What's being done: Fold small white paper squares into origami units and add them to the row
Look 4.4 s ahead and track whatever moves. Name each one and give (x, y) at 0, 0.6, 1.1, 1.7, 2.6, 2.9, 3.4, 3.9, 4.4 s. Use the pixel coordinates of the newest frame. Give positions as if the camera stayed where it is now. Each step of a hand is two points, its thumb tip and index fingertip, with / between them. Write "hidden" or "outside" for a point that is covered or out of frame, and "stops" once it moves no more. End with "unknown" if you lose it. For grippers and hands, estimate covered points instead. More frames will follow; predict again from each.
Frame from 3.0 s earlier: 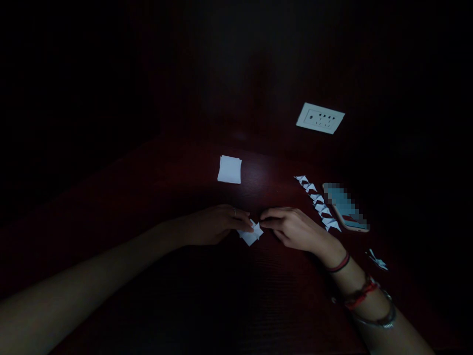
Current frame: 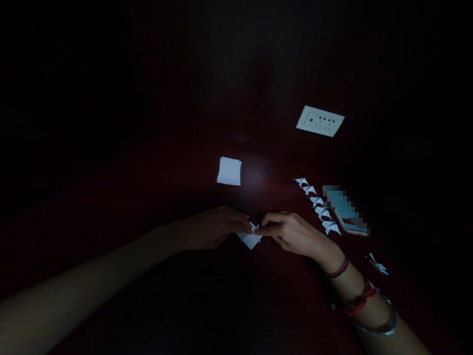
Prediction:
left hand: (230, 229)/(256, 233) (229, 229)/(254, 234) (241, 237)/(250, 233) (233, 238)/(251, 238) (221, 236)/(249, 244) (219, 236)/(248, 244) (228, 231)/(250, 233) (234, 240)/(248, 234) (238, 235)/(246, 237)
right hand: (271, 233)/(253, 235) (269, 235)/(254, 233) (259, 237)/(254, 235) (261, 241)/(250, 240) (269, 249)/(257, 252) (262, 240)/(253, 241) (262, 241)/(247, 234) (260, 246)/(248, 237) (260, 247)/(253, 239)

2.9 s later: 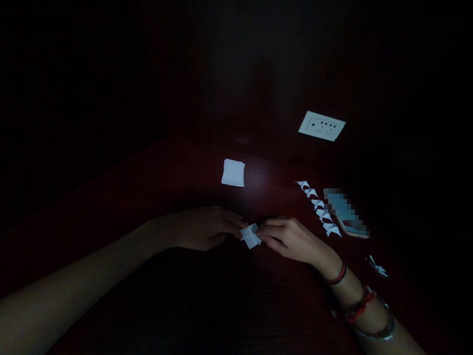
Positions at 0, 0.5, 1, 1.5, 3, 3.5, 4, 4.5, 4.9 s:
left hand: (225, 233)/(252, 241) (233, 229)/(253, 231) (238, 238)/(252, 232) (243, 233)/(250, 235) (243, 240)/(252, 243) (236, 242)/(251, 243) (243, 241)/(252, 234) (242, 244)/(255, 237) (239, 246)/(255, 241)
right hand: (265, 239)/(256, 240) (265, 240)/(251, 232) (263, 244)/(251, 236) (264, 246)/(256, 237) (262, 241)/(253, 238) (268, 242)/(257, 244) (262, 245)/(253, 240) (260, 248)/(254, 241) (261, 243)/(259, 244)

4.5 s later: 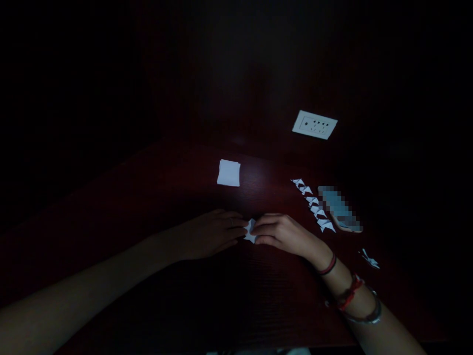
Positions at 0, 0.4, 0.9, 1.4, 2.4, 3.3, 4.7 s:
left hand: (238, 242)/(251, 234) (236, 244)/(251, 238) (237, 243)/(253, 236) (238, 243)/(253, 235) (236, 241)/(254, 241) (233, 238)/(254, 241) (232, 234)/(252, 235)
right hand: (256, 244)/(250, 239) (257, 240)/(255, 241) (257, 235)/(255, 239) (258, 234)/(257, 237) (256, 234)/(255, 236) (273, 237)/(255, 243) (268, 238)/(252, 236)

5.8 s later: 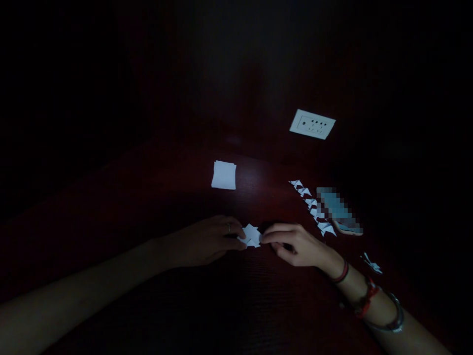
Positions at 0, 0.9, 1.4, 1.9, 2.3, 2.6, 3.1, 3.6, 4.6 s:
right hand: (277, 246)/(258, 244) (274, 249)/(252, 248) (273, 250)/(252, 248) stops

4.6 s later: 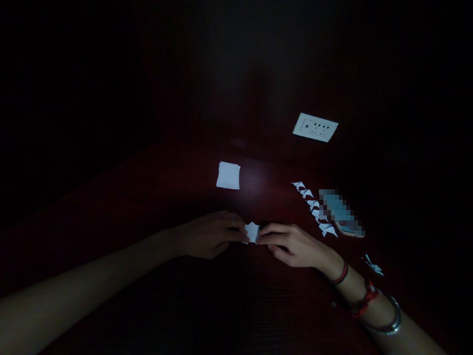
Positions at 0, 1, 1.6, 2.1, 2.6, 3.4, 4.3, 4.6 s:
left hand: (229, 241)/(252, 244) (230, 240)/(253, 247) (229, 239)/(252, 245) (229, 241)/(248, 246) (229, 240)/(256, 245) (226, 242)/(258, 246) stops
right hand: (273, 248)/(256, 246) (272, 250)/(253, 245) (276, 249)/(258, 247) (275, 244)/(260, 235) (272, 244)/(260, 240) (261, 236)/(260, 238) stops

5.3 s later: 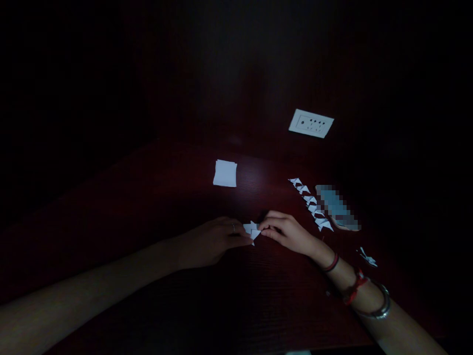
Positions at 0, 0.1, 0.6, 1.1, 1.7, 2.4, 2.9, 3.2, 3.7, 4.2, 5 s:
right hand: (264, 233)/(259, 233) (263, 232)/(259, 234) (262, 231)/(262, 235) (263, 228)/(263, 230) (262, 232)/(261, 234) (270, 236)/(258, 238) (269, 243)/(254, 244) (271, 242)/(254, 244) (276, 240)/(257, 244) (277, 233)/(265, 237) (271, 242)/(253, 244)

